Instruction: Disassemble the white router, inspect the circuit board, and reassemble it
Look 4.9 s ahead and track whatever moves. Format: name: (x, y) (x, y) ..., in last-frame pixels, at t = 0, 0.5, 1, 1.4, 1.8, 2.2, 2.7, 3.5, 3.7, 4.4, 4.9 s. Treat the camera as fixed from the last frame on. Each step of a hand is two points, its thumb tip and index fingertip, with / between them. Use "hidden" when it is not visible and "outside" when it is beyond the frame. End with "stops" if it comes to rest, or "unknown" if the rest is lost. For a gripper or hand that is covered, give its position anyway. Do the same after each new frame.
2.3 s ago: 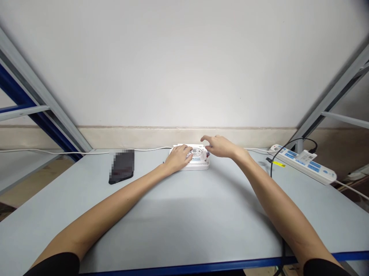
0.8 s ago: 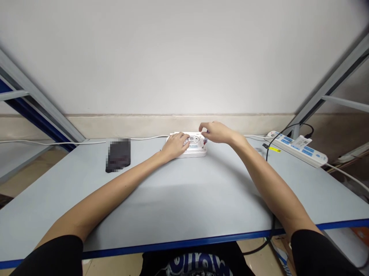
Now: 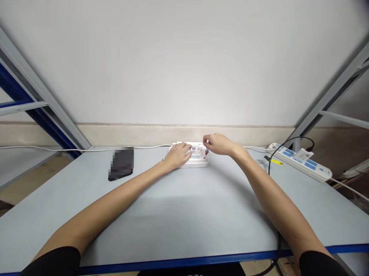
right hand: (207, 144)/(207, 148) (208, 146)/(201, 146) (207, 145)/(200, 147) (204, 144)/(202, 149) (208, 148)/(200, 150) (208, 147)/(200, 149) (204, 144)/(206, 149) stops

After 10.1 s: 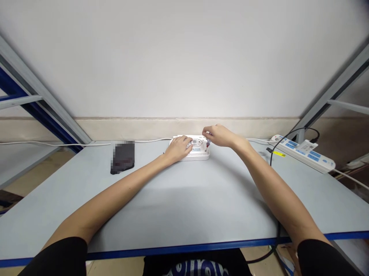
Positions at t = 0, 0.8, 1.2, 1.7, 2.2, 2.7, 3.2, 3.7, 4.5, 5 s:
right hand: (206, 134)/(206, 140) (210, 138)/(201, 136) (205, 135)/(206, 140) (209, 137)/(208, 143) (210, 138)/(205, 141) (210, 138)/(204, 140) (209, 137)/(204, 140) (206, 136)/(206, 141) (207, 140)/(206, 143) (207, 142)/(207, 146)

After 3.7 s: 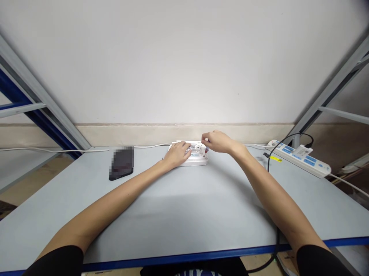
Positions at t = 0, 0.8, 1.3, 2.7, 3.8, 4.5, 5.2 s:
right hand: (205, 141)/(205, 146) (205, 145)/(205, 148) (206, 148)/(206, 151) (205, 147)/(207, 151) (201, 147)/(206, 150) (206, 144)/(208, 147) (205, 144)/(202, 147)

